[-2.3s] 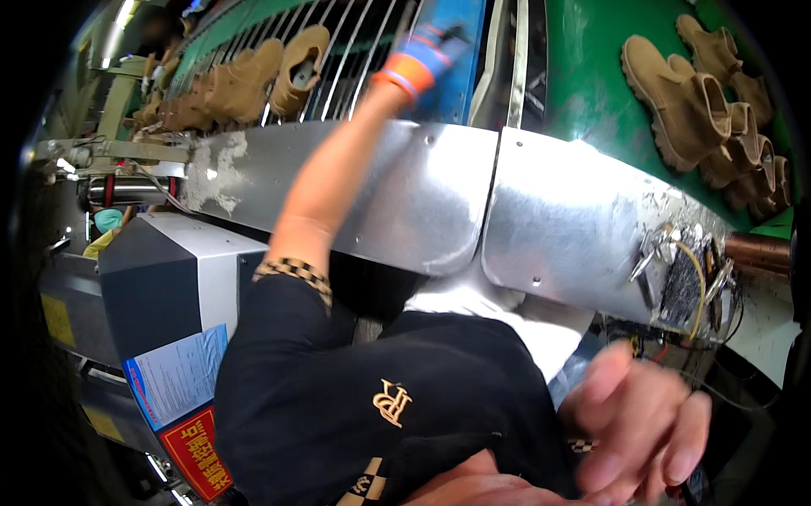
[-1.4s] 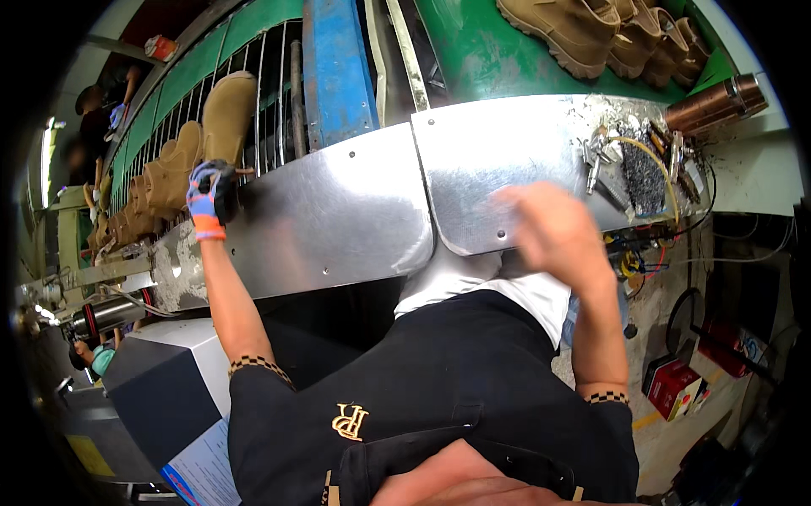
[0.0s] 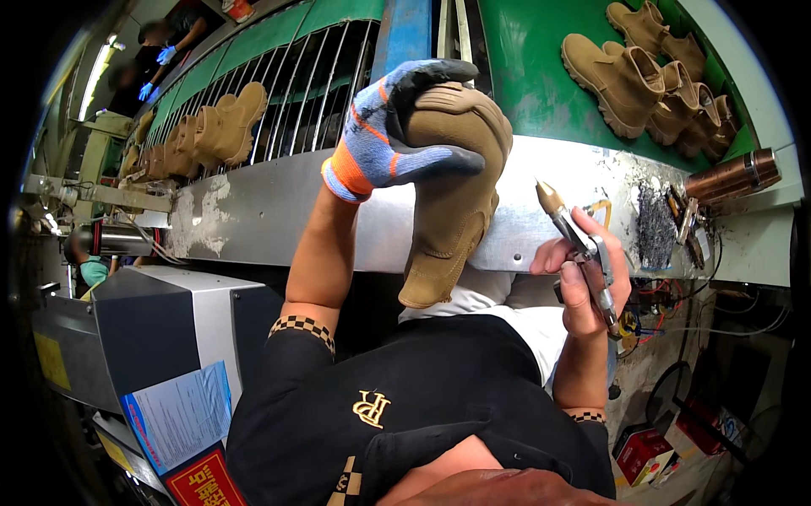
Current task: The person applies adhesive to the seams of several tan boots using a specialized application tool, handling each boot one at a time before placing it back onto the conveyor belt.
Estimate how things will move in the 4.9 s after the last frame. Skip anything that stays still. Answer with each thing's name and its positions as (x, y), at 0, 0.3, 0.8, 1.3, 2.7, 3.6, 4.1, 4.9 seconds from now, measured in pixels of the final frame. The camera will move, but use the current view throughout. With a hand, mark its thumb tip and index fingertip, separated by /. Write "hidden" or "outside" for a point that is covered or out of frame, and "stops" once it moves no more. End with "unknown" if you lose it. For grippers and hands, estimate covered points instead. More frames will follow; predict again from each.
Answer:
metal adhesive applicator with yellow hose: (583, 253) (548, 177) (505, 230) (504, 242) (476, 230) (551, 269) (540, 267) (623, 234)
tan boot: (452, 190) (430, 146) (447, 149) (426, 174) (406, 193) (430, 189) (425, 208) (454, 192)
left hand: (471, 163)/(463, 71) (457, 118)/(457, 55) (406, 71)/(421, 47) (342, 74)/(368, 56) (386, 251)/(420, 273) (473, 231)/(515, 271) (516, 204)/(540, 248) (390, 144)/(395, 141)
right hand: (565, 266)/(572, 208) (521, 188)/(527, 130) (495, 232)/(501, 195) (497, 247)/(496, 218) (462, 232)/(461, 209) (537, 273)/(534, 265) (529, 266)/(537, 243) (620, 233)/(626, 212)

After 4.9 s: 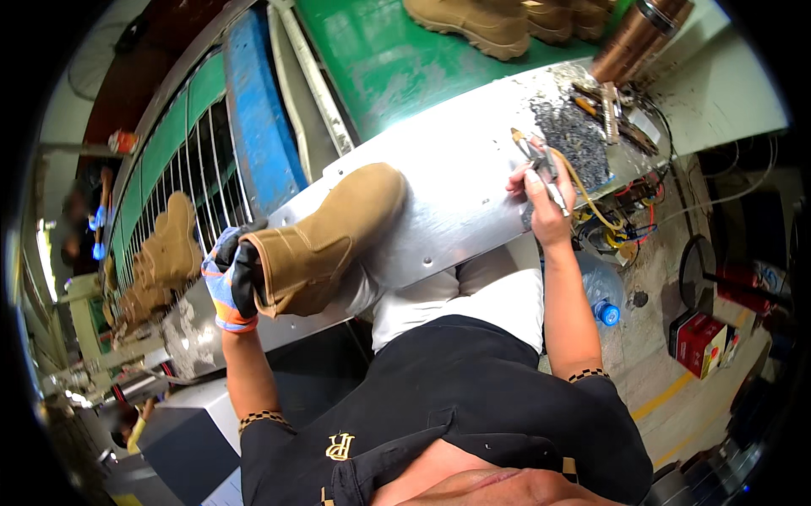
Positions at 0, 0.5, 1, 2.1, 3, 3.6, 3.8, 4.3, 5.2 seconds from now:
metal adhesive applicator with yellow hose: (542, 168) (548, 173) (554, 171) (591, 160) (434, 15) (449, 22) (482, 32) (597, 227) (307, 237)
tan boot: (327, 240) outside (353, 4) stops
tan boot: (171, 243) (171, 243) (171, 243) (257, 275) (257, 257) (254, 258) (255, 262) (256, 280) (285, 273)
left hand: (250, 236)/(259, 223) outside (172, 163)/(147, 166) (285, 326)/(254, 294) (312, 283)/(291, 242) (310, 270)/(285, 226) (309, 263)/(283, 217) (299, 240)/(279, 204) (241, 221)/(221, 157)
right hand: (532, 174)/(531, 146) (537, 179)/(542, 149) (545, 178)/(556, 148) (580, 166)/(591, 144) (428, 19)/outside (440, 27)/(440, 9) (469, 37)/(471, 18) (582, 223)/(589, 197) (300, 262)/(263, 208)

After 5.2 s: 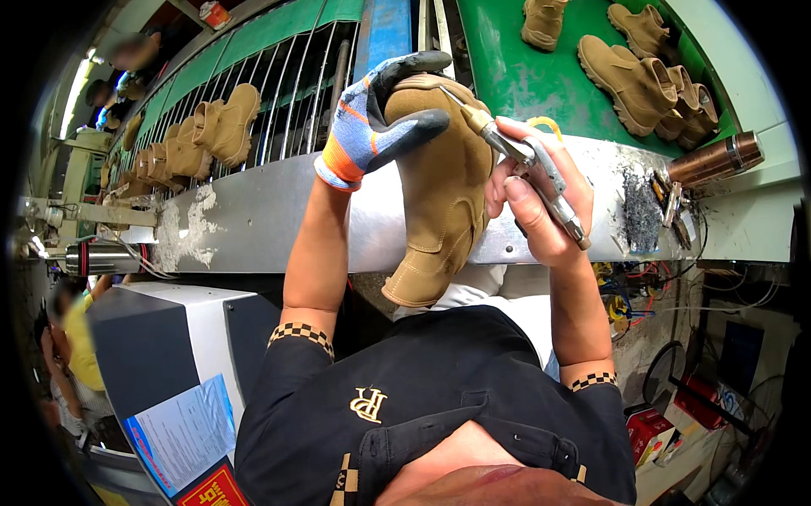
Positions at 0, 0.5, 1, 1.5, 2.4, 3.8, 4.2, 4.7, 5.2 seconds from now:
metal adhesive applicator with yellow hose: (530, 167) (522, 176) (499, 238) (500, 248) (468, 232) (548, 275) (518, 283) (626, 218) (622, 219)
tan boot: (438, 190) (425, 178) (407, 182) (378, 187) (368, 212) (413, 198) (404, 202) (420, 205) (542, 104)
left hand: (439, 119)/(437, 59) (410, 89)/(414, 50) (376, 77)/(390, 51) (306, 106)/(331, 97) (339, 270)/(362, 273) (488, 221)/(535, 250) (508, 235)/(524, 247) (347, 195)/(366, 165) (546, 72)/(550, 66)
right hand: (504, 182)/(496, 122) (504, 180)/(503, 139) (483, 246)/(486, 216) (486, 252)/(487, 225) (454, 230)/(459, 203) (532, 276)/(534, 251) (509, 285)/(520, 251) (625, 216)/(627, 197) (617, 216)/(622, 197)

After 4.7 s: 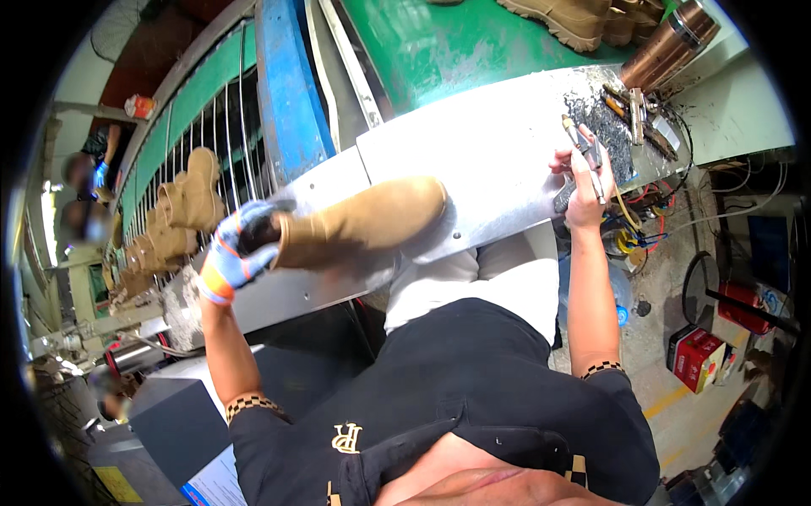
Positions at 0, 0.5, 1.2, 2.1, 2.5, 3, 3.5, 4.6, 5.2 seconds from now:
metal adhesive applicator with yellow hose: (585, 154) (581, 157) (602, 160) (587, 157) (620, 188) (499, 233) (382, 147) (429, 224) (394, 227)
tan boot: (355, 225) (444, 67) (498, 8) stops
tan boot: (194, 192) (194, 192) (208, 192) (305, 235) (311, 236) (316, 232) (304, 201) (316, 205) (299, 232)
left hand: (278, 247)/(283, 213) (426, 35)/(431, 25) (185, 166)/(153, 179) (324, 314)/(302, 264) (334, 216)/(302, 170) (296, 198)/(250, 133) (271, 138)/(254, 102) (215, 163)/(234, 146) (245, 280)/(261, 268)
right hand: (581, 153)/(580, 129) (573, 156)/(575, 131) (597, 159)/(597, 135) (578, 158)/(580, 132) (612, 181)/(616, 156) (488, 250)/(477, 202) (362, 164)/(347, 120) (418, 232)/(408, 206) (379, 230)/(373, 201)

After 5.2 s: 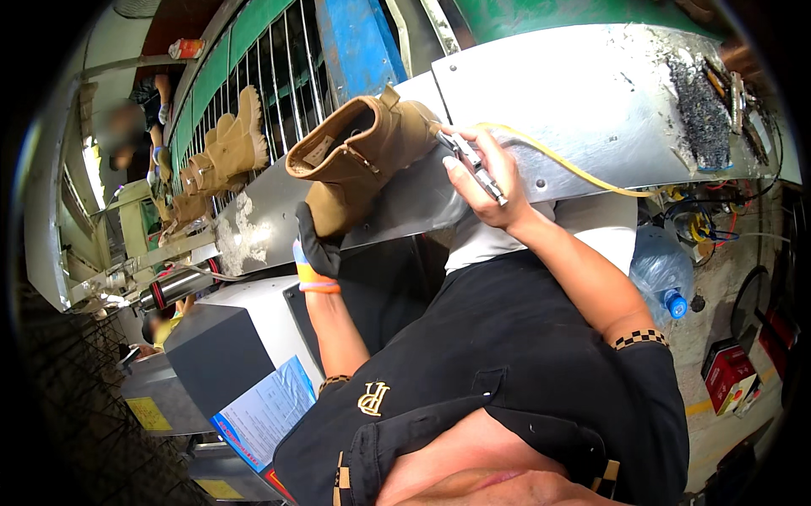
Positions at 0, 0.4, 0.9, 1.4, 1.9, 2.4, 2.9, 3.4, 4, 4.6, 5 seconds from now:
metal adhesive applicator with yellow hose: (470, 162) (485, 172) (497, 186) (567, 209) (588, 209) (563, 225) (695, 171) (686, 143) (693, 156) (707, 151) (705, 146)
tan boot: (361, 158) (383, 174) (404, 151) (409, 152) (414, 152) (421, 159) (420, 162) (430, 126) outside outside outside
tan boot: (239, 134) (239, 134) (239, 134) (239, 134) (239, 134) (239, 134) (239, 134) (239, 134) (239, 134) (269, 119) (267, 102)
left hand: (298, 208)/(317, 195) (360, 244)/(394, 235) (405, 219)/(464, 225) (448, 197)/(517, 212) (476, 165)/(573, 195) (502, 141)/(565, 180) (293, 229)/(277, 162) (339, 119)/(344, 102) outside (238, 123)/(220, 138) (268, 148)/(255, 148)
right hand: (452, 163)/(447, 130) (467, 171)/(463, 140) (475, 192)/(465, 163) (541, 216)/(534, 198) (562, 211)/(557, 186) (550, 226)/(558, 188) (692, 169)/(690, 133) (683, 141)/(684, 113) (688, 153)/(694, 130) (702, 145)/(707, 121) (694, 136)/(702, 112)

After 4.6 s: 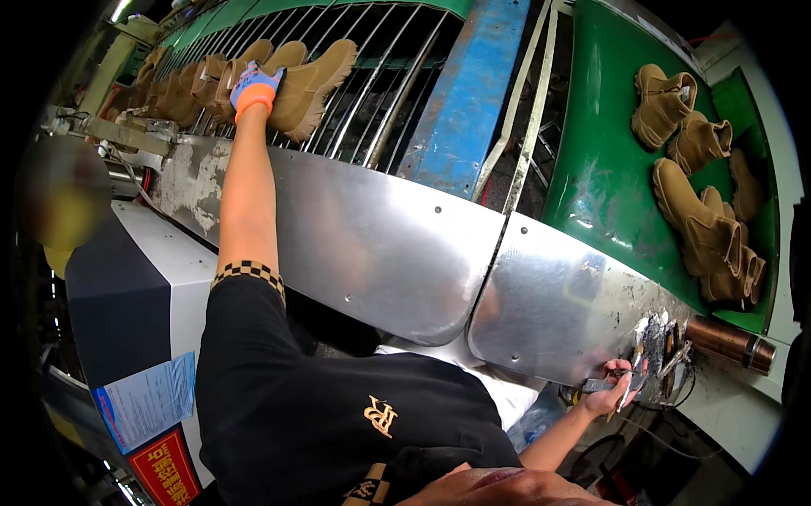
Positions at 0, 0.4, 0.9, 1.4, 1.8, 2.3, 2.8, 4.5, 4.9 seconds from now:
metal adhesive applicator with yellow hose: (630, 377) (631, 373) (627, 371) (630, 378) (590, 393) (603, 349) (546, 332) (488, 332) (499, 359)
tan boot: (308, 89) (339, 92) (413, 274) (459, 407) (499, 358) (516, 323) (497, 283) (440, 260) (460, 269)
left hand: (282, 67)/(252, 64) (300, 135)/(287, 123) (423, 282)/(442, 224) (387, 267)/(324, 155) (511, 298)/(537, 205) (557, 258)/(577, 175) (511, 155)/(528, 114) (374, 310)/(396, 317) (413, 314)/(438, 334)
right hand: (630, 374)/(644, 358) (628, 366)/(644, 351) (624, 365)/(641, 350) (628, 378)/(644, 363) (582, 395)/(599, 369) (585, 351)/(609, 290) (533, 333)/(548, 297) (478, 326)/(491, 298) (484, 360)/(487, 332)

